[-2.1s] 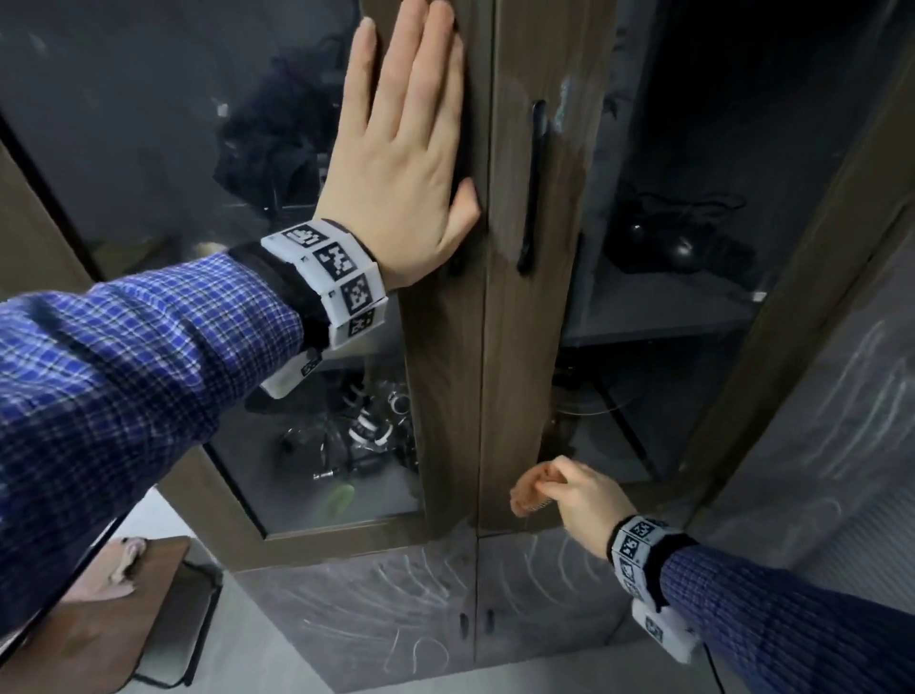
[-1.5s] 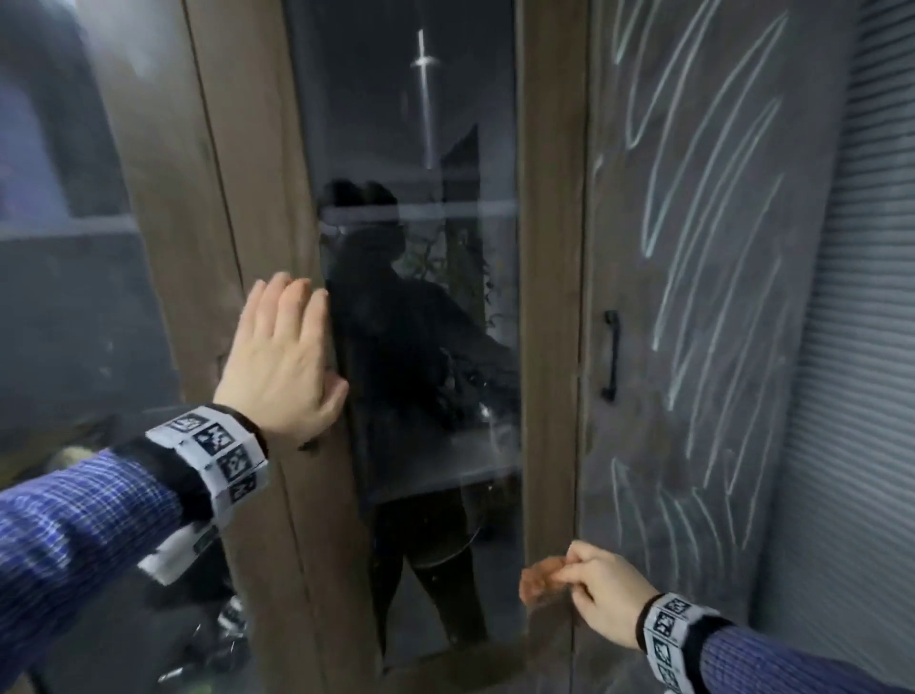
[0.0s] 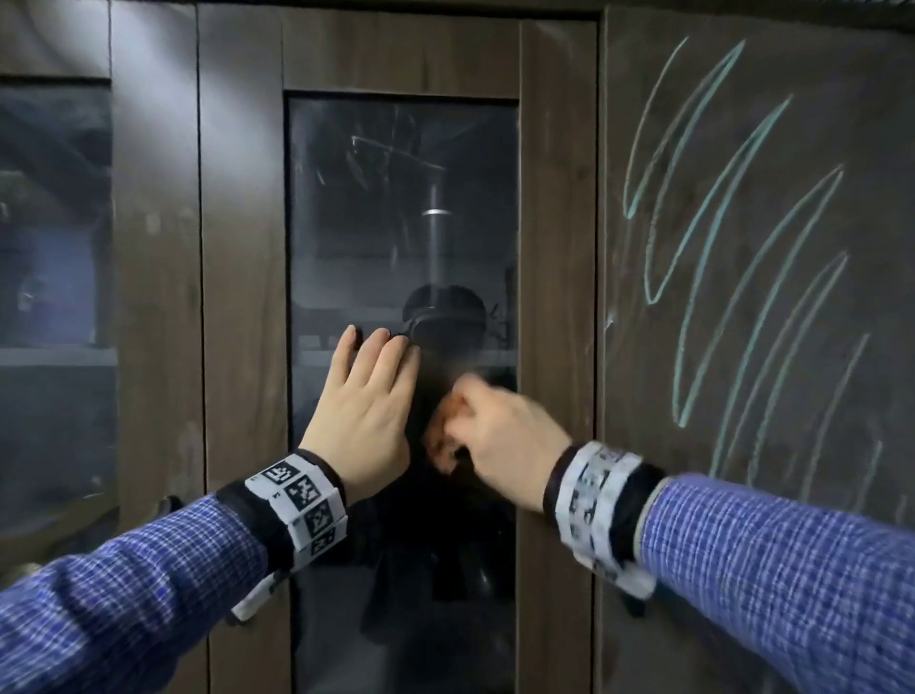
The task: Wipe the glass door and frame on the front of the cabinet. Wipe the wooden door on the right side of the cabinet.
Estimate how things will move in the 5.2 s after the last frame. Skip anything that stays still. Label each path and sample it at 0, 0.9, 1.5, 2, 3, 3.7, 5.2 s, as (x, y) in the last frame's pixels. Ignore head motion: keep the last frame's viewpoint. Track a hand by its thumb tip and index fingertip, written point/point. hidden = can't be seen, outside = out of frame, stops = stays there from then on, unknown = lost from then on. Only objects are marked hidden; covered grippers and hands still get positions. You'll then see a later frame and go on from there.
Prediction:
small brown cloth: (443, 432) (330, 221) (439, 281) (770, 98) (652, 97) (705, 25) (709, 205)
left hand: (385, 432)/(401, 359) (356, 382)/(331, 321) (353, 398)/(318, 340) (633, 300)/(613, 263) (605, 249)/(551, 200) (606, 260)/(546, 200) (603, 239)/(592, 186)
right hand: (454, 433)/(453, 433) (349, 239)/(347, 223) (466, 292)/(454, 287) (812, 116)/(779, 117) (652, 125)/(666, 114) (724, 62)/(715, 42) (714, 237)/(707, 225)

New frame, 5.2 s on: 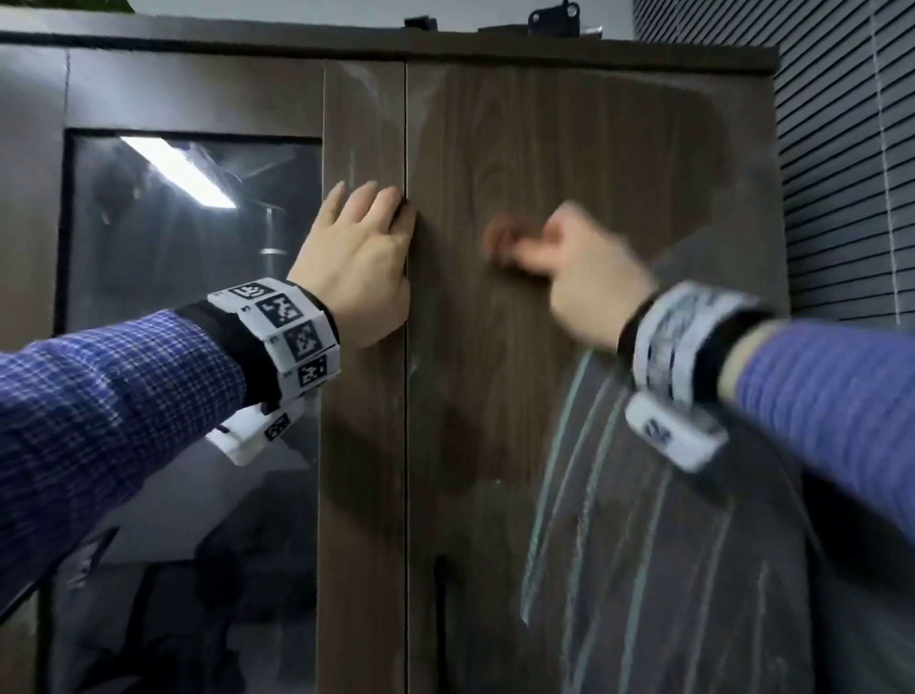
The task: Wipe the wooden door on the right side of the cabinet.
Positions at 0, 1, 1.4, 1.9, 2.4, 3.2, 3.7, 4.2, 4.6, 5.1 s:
small brown cloth: (508, 240) (401, 566) (539, 439) (573, 278) (490, 437) (594, 421) (661, 258) (652, 526) (704, 202) (719, 466)
left hand: (397, 278)/(400, 222) (372, 267)/(405, 207) (410, 284)/(404, 234) (477, 297)/(472, 242) (467, 291)/(471, 226) (483, 304)/(494, 235) (557, 309)/(555, 292) (574, 305)/(553, 288) (576, 310)/(551, 285) (613, 307)/(583, 261)
right hand: (513, 274)/(514, 262) (453, 571)/(426, 569) (558, 456)/(567, 452) (587, 300)/(595, 296) (512, 463)/(493, 438) (602, 445)/(621, 447) (683, 274)/(683, 270) (676, 543)/(660, 522) (732, 219)/(736, 208) (728, 467)/(731, 469)

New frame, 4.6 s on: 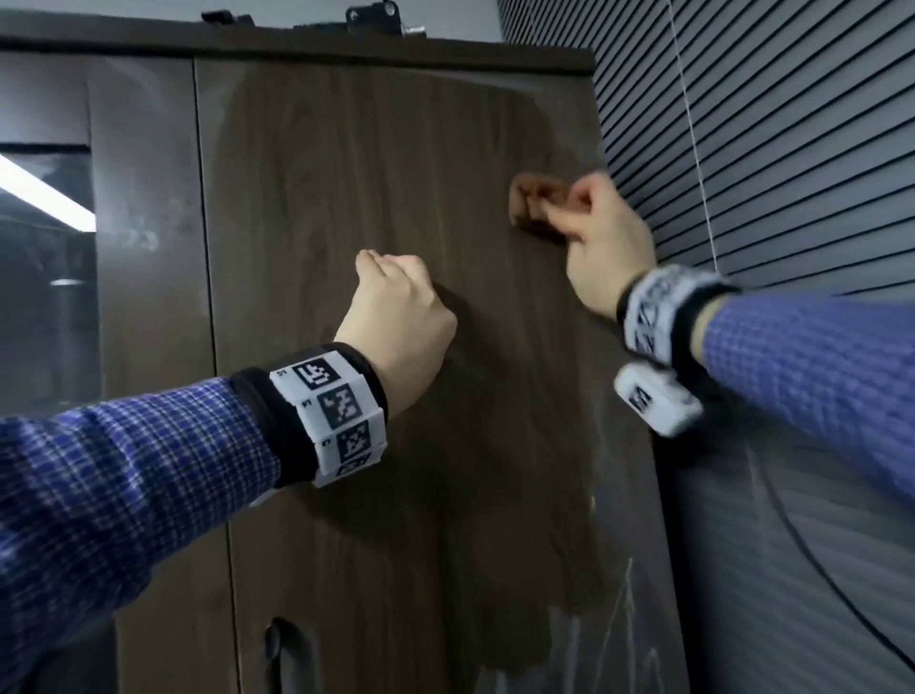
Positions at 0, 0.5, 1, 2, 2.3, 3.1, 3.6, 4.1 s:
small brown cloth: (535, 200) (569, 467) (617, 570) outside outside outside outside outside
left hand: (410, 321)/(388, 296) (448, 314)/(416, 268) (455, 324)/(421, 272) (344, 576)/(360, 458) (340, 582)/(357, 465) (208, 630)/(256, 508) (218, 632)/(257, 509) (227, 636)/(253, 510)
right hand: (561, 216)/(565, 205) (572, 467)/(582, 467) (635, 586)/(618, 573) outside outside outside outside outside

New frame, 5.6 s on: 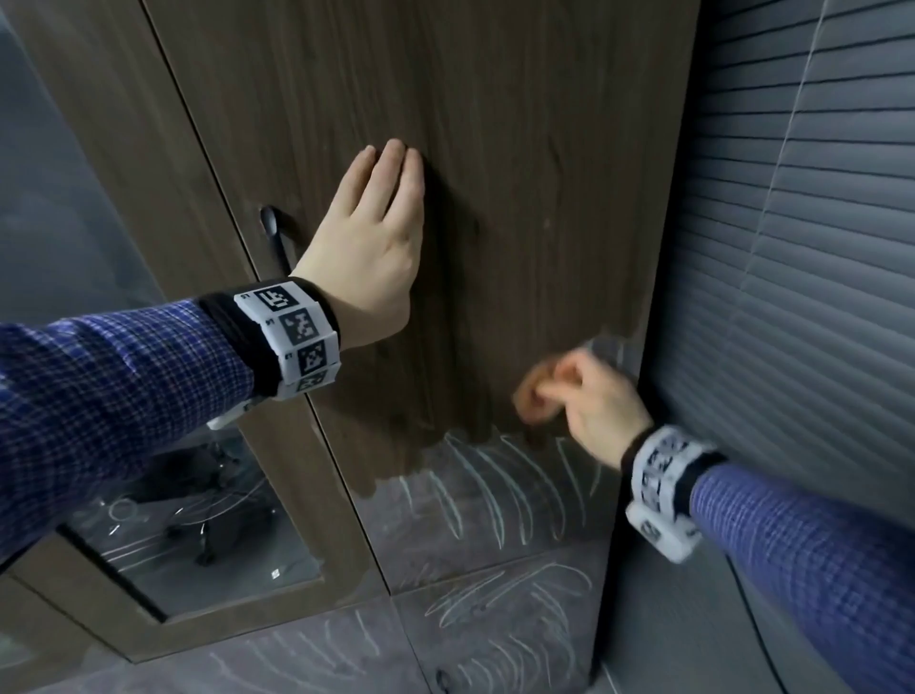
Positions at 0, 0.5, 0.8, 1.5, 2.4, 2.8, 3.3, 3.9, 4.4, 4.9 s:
small brown cloth: (538, 392) (585, 441) (592, 304) (560, 307) (428, 506) (378, 517) (334, 490) (338, 551) (446, 484) (485, 533)
left hand: (390, 245)/(404, 186) (478, 301)/(509, 223) (477, 301)/(509, 228) (481, 304)/(512, 229) (361, 364)/(393, 274) (355, 351)/(399, 276) (360, 354)/(403, 276) (364, 350)/(398, 282) (377, 349)/(405, 280) (370, 362)/(398, 280)
right hand: (546, 391)/(544, 389) (601, 440)/(585, 445) (631, 313)/(600, 298) (594, 315)/(572, 303) (468, 523)/(442, 507) (418, 534)/(402, 526) (389, 522)/(355, 490) (382, 586)/(353, 549) (483, 515)/(464, 482) (516, 566)/(494, 530)

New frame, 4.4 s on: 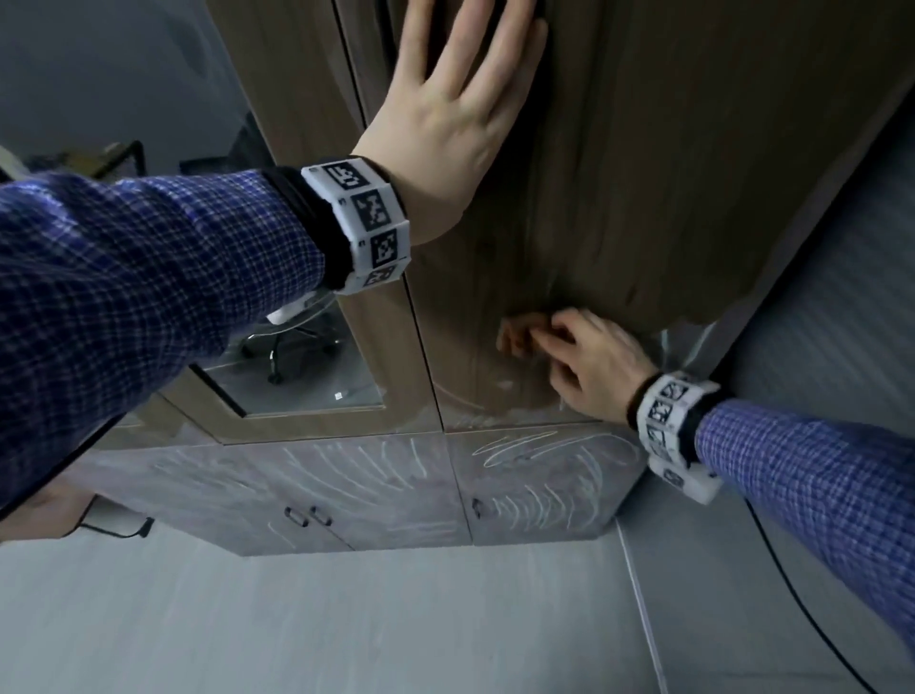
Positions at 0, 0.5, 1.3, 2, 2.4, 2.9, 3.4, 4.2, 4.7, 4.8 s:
small brown cloth: (520, 335) (550, 392) (608, 327) (686, 285) (654, 389) (725, 270) (649, 397) (658, 386) (446, 421) (441, 421)
left hand: (486, 122)/(535, 18) (464, 159)/(522, 22) (469, 168)/(528, 33) (489, 164)/(536, 48) (490, 175)/(532, 56) (488, 177)/(531, 67) (442, 407)/(476, 347) (448, 403)/(443, 361) (442, 408)/(440, 365) (437, 409)/(438, 365)
right hand: (556, 372)/(540, 336) (579, 427)/(560, 390) (637, 338)/(625, 325) (713, 279)/(705, 279) (659, 411)/(661, 401) (748, 270)/(746, 262) (662, 406)/(660, 396) (663, 401)/(672, 385) (436, 436)/(432, 425) (452, 433)/(443, 424)

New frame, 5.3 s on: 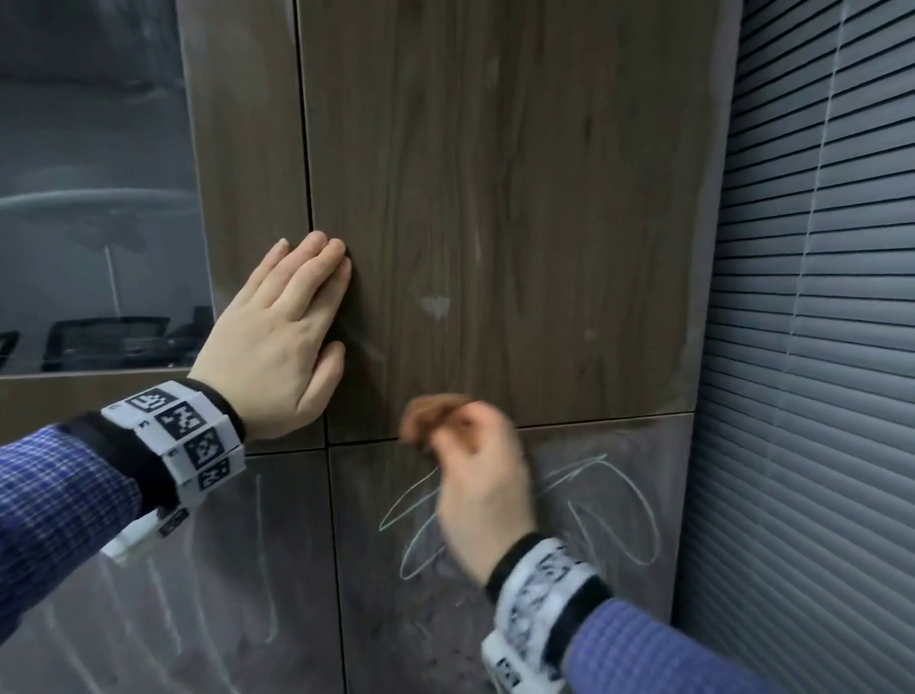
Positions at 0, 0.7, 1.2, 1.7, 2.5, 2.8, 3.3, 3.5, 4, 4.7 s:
small brown cloth: (432, 419) (434, 428) (391, 563) (350, 568) (428, 592) (466, 629) (527, 460) (531, 646) (566, 517) (599, 607)
left hand: (339, 347)/(341, 269) (358, 352)/(338, 269) (322, 493)/(324, 403) (306, 487)/(327, 399) (294, 499)/(328, 402) (382, 496)/(342, 403) (395, 486)/(338, 404) (405, 490)/(335, 404) (472, 596)/(480, 496) (473, 594)/(473, 496)
right hand: (440, 438)/(413, 430) (476, 435)/(450, 419) (439, 583)/(409, 561) (393, 589)/(363, 567) (452, 586)/(434, 588) (489, 628)/(476, 631) (543, 473)/(526, 467) (559, 646)/(537, 648) (591, 523)/(570, 516) (626, 614)/(596, 611)

